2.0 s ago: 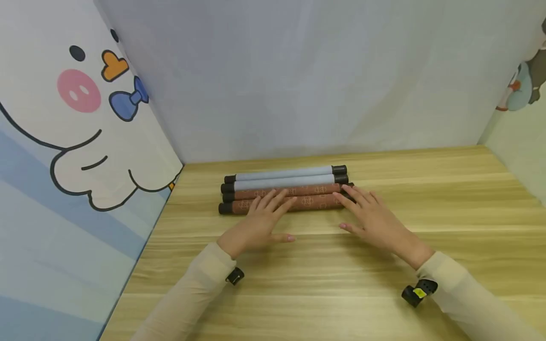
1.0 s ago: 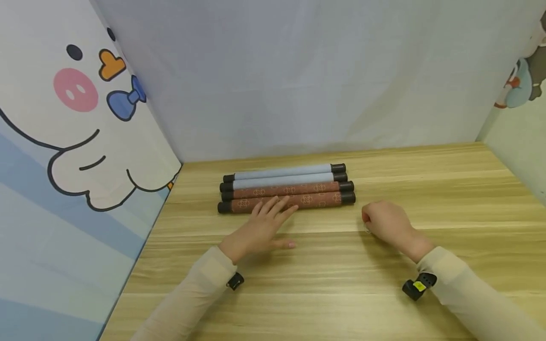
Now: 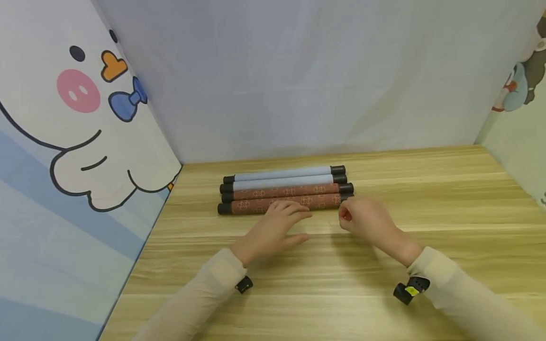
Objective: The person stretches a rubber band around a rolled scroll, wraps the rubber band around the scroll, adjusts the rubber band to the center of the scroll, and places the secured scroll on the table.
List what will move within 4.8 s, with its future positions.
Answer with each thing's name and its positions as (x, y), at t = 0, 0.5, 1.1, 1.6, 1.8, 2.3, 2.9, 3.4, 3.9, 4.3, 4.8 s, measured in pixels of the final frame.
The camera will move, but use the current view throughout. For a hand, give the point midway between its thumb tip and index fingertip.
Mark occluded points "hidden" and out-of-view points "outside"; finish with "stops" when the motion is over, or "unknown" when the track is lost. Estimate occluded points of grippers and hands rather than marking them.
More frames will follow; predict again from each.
thin white rubber band: hidden hidden (308, 236) (304, 239) (309, 244) (327, 256) (325, 266) (323, 264) (311, 280) (331, 283) (322, 287)
left hand: (306, 221) (308, 227) (302, 234) (300, 224) (296, 219) (317, 268) (311, 285) (299, 267) (294, 270) (309, 291) (302, 268)
right hand: (336, 215) (318, 226) (306, 233) (303, 255) (312, 257) (319, 241) (326, 261) (331, 279) (318, 300) (320, 266) (323, 288)

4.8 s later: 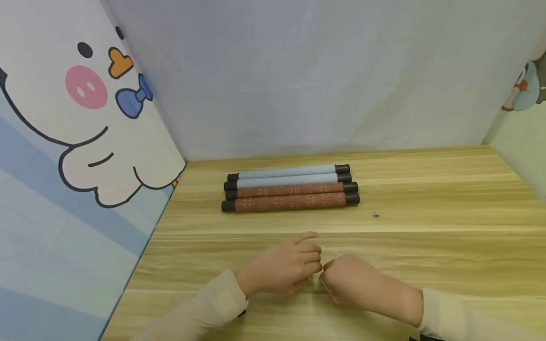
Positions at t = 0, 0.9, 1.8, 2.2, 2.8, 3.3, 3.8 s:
red-brown patterned scroll: (290, 197) (290, 197) (290, 197) (288, 197) (284, 209) stops
thin white rubber band: (326, 285) (333, 270) (337, 262) (337, 265) (334, 272) stops
left hand: (306, 266) (306, 246) (279, 198) (277, 197) (273, 208) stops
right hand: (327, 286) (324, 268) (327, 262) (325, 264) (322, 272) (325, 272) (327, 269)

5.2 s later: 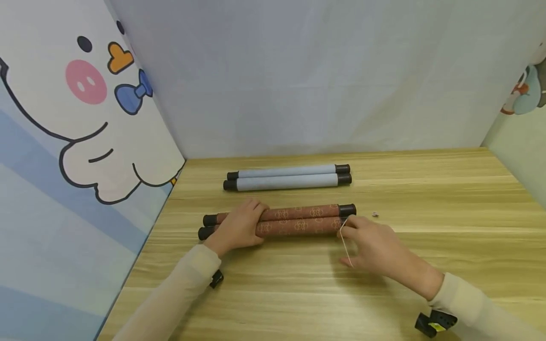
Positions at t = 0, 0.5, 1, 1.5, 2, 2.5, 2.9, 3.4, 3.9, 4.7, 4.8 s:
red-brown patterned scroll: (279, 222) (280, 225) (283, 226) (284, 232) (286, 234) (288, 236) (289, 238) (286, 238) stops
thin white rubber band: (345, 242) (351, 229) (355, 225) (354, 226) (355, 229) (355, 233) (352, 237) (351, 243) (351, 242) (347, 246) (347, 246)
left hand: (264, 220) (265, 224) (266, 224) (267, 229) (269, 230) (271, 231) (271, 232) (269, 232) stops
right hand: (333, 246) (338, 230) (337, 223) (334, 224) (337, 219) (341, 218) (342, 219) (343, 218) (345, 222) (342, 237) (342, 237)

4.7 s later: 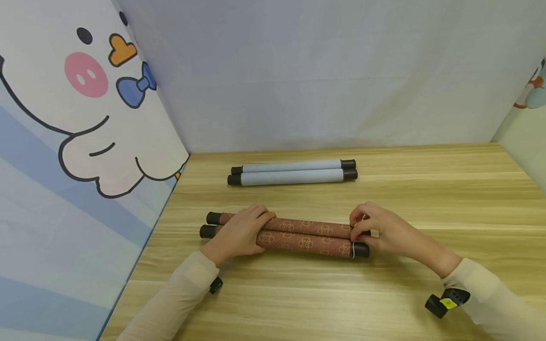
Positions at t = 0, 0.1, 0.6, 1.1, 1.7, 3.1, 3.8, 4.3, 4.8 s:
thin white rubber band: (353, 245) (353, 245) (354, 246) (355, 250) (357, 255) (355, 257) (355, 230) (348, 232) (346, 232)
right hand: (348, 236) (347, 236) (347, 230) (344, 223) (347, 225) (348, 236) (335, 212) (326, 229) (325, 228)

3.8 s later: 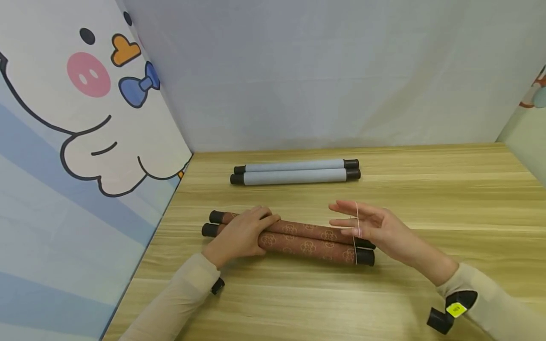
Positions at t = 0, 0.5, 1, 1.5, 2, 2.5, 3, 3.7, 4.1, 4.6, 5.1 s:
red-brown patterned scroll: (288, 238) (284, 234) (283, 235) (278, 229) (275, 225) (280, 232) (281, 231) (284, 238) (280, 242) stops
thin white rubber band: (357, 233) (349, 235) (347, 235) (349, 230) (352, 228) (358, 230) (362, 231) (362, 237) (360, 257) (359, 254) (359, 253)
left hand: (270, 229) (267, 227) (266, 228) (264, 226) (261, 223) (263, 226) (263, 226) (264, 230) stops
right hand: (336, 214) (326, 231) (325, 230) (329, 221) (339, 218) (341, 214) (344, 215) (341, 223) (353, 217) (356, 213) (354, 221)

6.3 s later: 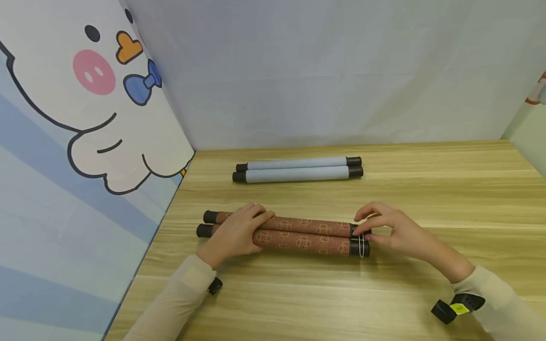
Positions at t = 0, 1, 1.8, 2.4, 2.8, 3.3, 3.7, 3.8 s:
red-brown patterned scroll: hidden (282, 235) (288, 234) (288, 238) (290, 241) (288, 240) (287, 242) (290, 245)
thin white rubber band: (361, 243) (360, 244) (373, 231) (369, 236) (361, 242) (355, 246) (351, 251) (355, 258)
right hand: (351, 232) (350, 232) (364, 203) (351, 203) (339, 217) (335, 226) stops

